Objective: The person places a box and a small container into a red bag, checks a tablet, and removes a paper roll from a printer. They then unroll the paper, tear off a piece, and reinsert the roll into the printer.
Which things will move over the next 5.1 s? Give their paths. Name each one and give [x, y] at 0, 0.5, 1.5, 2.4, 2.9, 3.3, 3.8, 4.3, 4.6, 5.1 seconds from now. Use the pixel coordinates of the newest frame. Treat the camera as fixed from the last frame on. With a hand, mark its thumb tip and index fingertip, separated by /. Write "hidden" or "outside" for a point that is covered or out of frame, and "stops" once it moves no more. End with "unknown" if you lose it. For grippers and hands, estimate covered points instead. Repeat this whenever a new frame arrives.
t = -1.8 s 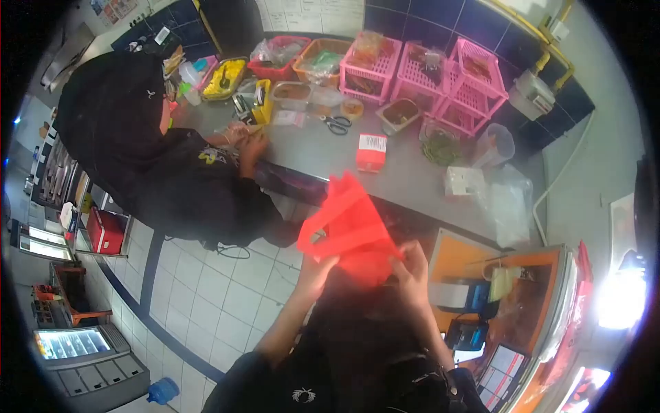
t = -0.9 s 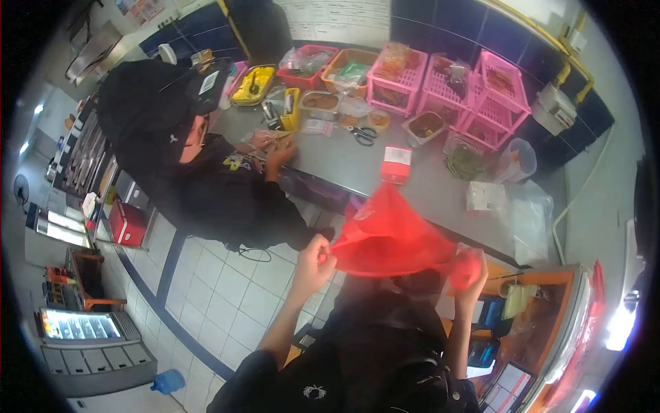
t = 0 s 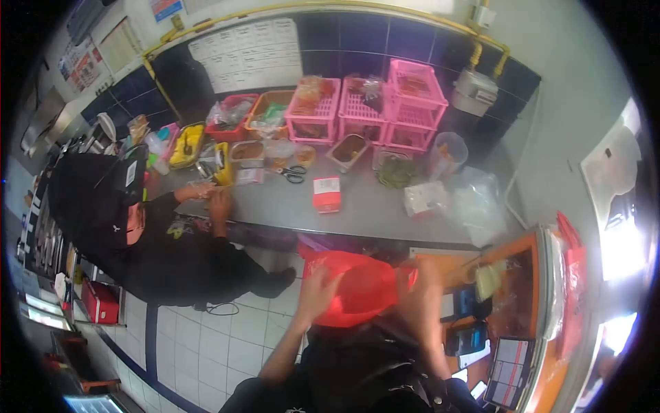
red tote bag: [356, 286] [374, 251] [358, 294] [370, 290] [379, 292] [376, 291] [404, 255] [352, 275] [349, 264] [366, 258]
left hand: [339, 275]/[328, 278] [346, 317]/[337, 311] [312, 302]/[307, 293] [346, 281]/[344, 274] [365, 291]/[360, 286] [359, 283]/[358, 268] [362, 298]/[372, 276] [333, 282]/[329, 273] [316, 255]/[312, 252] [346, 227]/[369, 209]
right hand: [392, 276]/[405, 260] [383, 276]/[378, 270] [364, 318]/[361, 313] [353, 306]/[350, 302] [361, 305]/[358, 300] [357, 308]/[357, 307] [394, 298]/[397, 291] [372, 305]/[388, 287] [365, 288]/[366, 270] [347, 281]/[348, 282]

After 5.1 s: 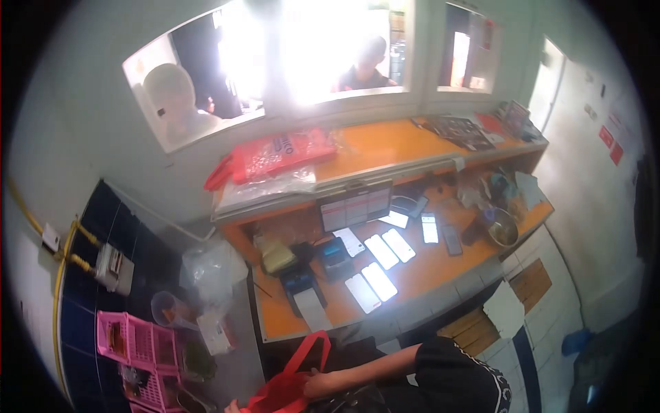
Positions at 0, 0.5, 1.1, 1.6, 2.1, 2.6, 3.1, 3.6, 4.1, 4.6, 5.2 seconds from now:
red tote bag: [283, 390] [265, 393] [277, 404] [287, 406] [291, 406] [292, 408] [291, 409] [288, 405] [289, 403] outside outside
left hand: outside/[236, 400] [231, 377]/[231, 370] [266, 411]/[270, 407] [283, 408]/[286, 404] [291, 407]/[294, 403] outside/[295, 409] outside/[294, 412] [289, 411]/[291, 408] [287, 406]/[285, 403] outside outside
right hand: [312, 396]/[312, 393] [302, 407]/[298, 405] [356, 243]/[352, 217] [386, 223]/[374, 196] [385, 223]/[375, 193] [369, 224]/[362, 196] [354, 230]/[353, 201] [357, 237]/[354, 208] [338, 309]/[334, 301] outside outside

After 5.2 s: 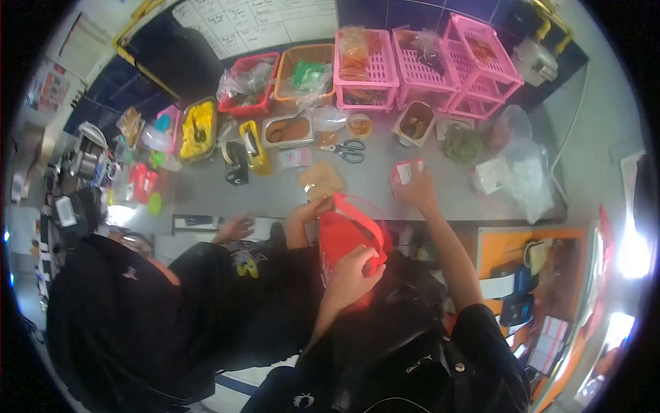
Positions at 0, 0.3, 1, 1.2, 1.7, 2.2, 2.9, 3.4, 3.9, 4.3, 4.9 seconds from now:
red tote bag: [348, 245] [350, 239] [307, 221] [322, 194] [410, 182] [424, 185] [419, 180] [436, 177] [428, 182] [411, 168] [414, 164]
red box with white label: [406, 178] [456, 175] [462, 175] [462, 175] [462, 175] [462, 175] [462, 175] [464, 172] [486, 164] [455, 174] [448, 182]
brown paper packet: [321, 181] [321, 181] [379, 174] [411, 156] hidden hidden hidden [445, 162] [445, 162] hidden hidden
left hand: [384, 267]/[375, 260] [383, 243]/[374, 238] [274, 214]/[269, 221] [346, 175]/[341, 170] [381, 165]/[379, 163] [394, 165]/[389, 163] [386, 157]/[381, 154] [404, 137]/[399, 134] [395, 149]/[394, 148] [394, 151]/[392, 150] [396, 155]/[394, 153]
right hand: [396, 184]/[412, 156] [446, 180]/[461, 154] [365, 194]/[352, 170] [379, 181]/[353, 177] [391, 183]/[381, 160] [396, 182]/[389, 168] [445, 199]/[430, 189] [464, 183]/[469, 152] [494, 186]/[511, 137] [465, 194]/[480, 144] [462, 200]/[473, 160]

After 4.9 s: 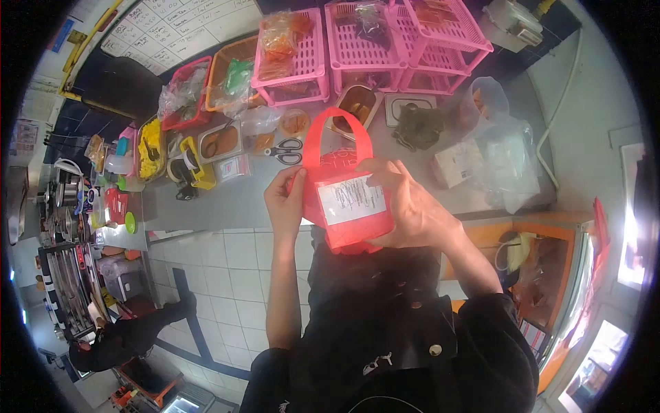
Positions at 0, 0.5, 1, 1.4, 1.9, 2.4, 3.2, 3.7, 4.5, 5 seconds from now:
red tote bag: [328, 178] [327, 179] [326, 182] [328, 184] [328, 186] [326, 186] [328, 187] [335, 195] [343, 213] [336, 204]
red box with white label: [354, 209] [352, 212] [351, 216] [352, 219] [351, 221] [349, 222] [347, 218] [353, 218] [337, 202] [324, 179]
left hand: [302, 172]/[303, 168] [301, 177]/[303, 172] [301, 182]/[303, 176] [302, 183]/[304, 180] [303, 186]/[304, 182] [303, 188]/[304, 183] [313, 198]/[315, 190] [319, 211]/[321, 202] [303, 198]/[300, 195] [301, 179]/[299, 178]
right hand: [371, 232]/[378, 185] [369, 233]/[373, 188] [368, 237]/[373, 191] [366, 240]/[371, 187] [366, 241]/[371, 189] [365, 240]/[365, 193] [365, 238]/[354, 190] [375, 221]/[352, 197] [353, 221]/[345, 184] [320, 200]/[333, 165]

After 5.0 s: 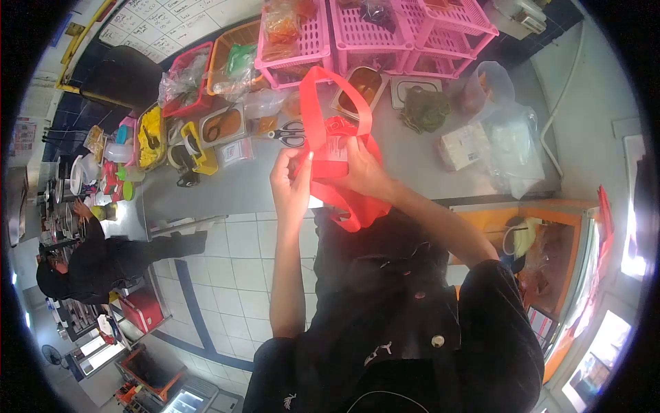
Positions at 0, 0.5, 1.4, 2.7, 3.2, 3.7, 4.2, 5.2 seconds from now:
red tote bag: [345, 181] [347, 172] [348, 170] [352, 177] [360, 173] [360, 171] [336, 156] [351, 171]
left hand: [309, 155]/[307, 154] [303, 157]/[303, 157] [299, 156]/[301, 156] [309, 159]/[308, 156] [310, 147]/[309, 143] [316, 142]/[314, 138] [314, 172]/[324, 130] [404, 238]/[407, 220]
right hand: [328, 179]/[341, 142] [333, 174]/[338, 147] [334, 173]/[329, 153] [331, 193]/[321, 161] [354, 183]/[341, 160] [361, 183]/[350, 168] [369, 153]/[361, 125] [388, 328]/[387, 322]

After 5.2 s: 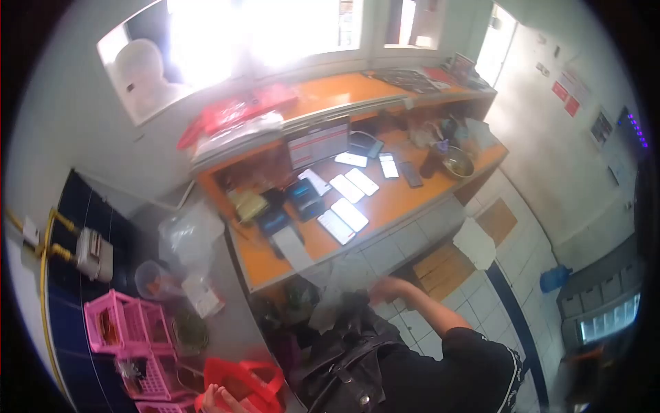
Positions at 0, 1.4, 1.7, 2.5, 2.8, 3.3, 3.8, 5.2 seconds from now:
red tote bag: [242, 387] [240, 394] [240, 394] [240, 394] [238, 395] [251, 385] [248, 391] [255, 377]
small clear plastic container: hidden hidden hidden [375, 154] [259, 354] hidden hidden hidden
left hand: [219, 391]/[214, 387] [349, 412]/outside [374, 401]/[372, 406] [277, 379]/[273, 379] [239, 396]/[224, 399] [247, 387]/[239, 391] [253, 391]/[235, 387] [260, 382]/[234, 374]
right hand: [370, 297]/[369, 298] [402, 130]/[404, 127] [384, 132]/[385, 129] [332, 194]/[327, 190] [248, 349]/[240, 350] [248, 379]/[244, 379] [239, 391]/[229, 389] [250, 375]/[242, 375]

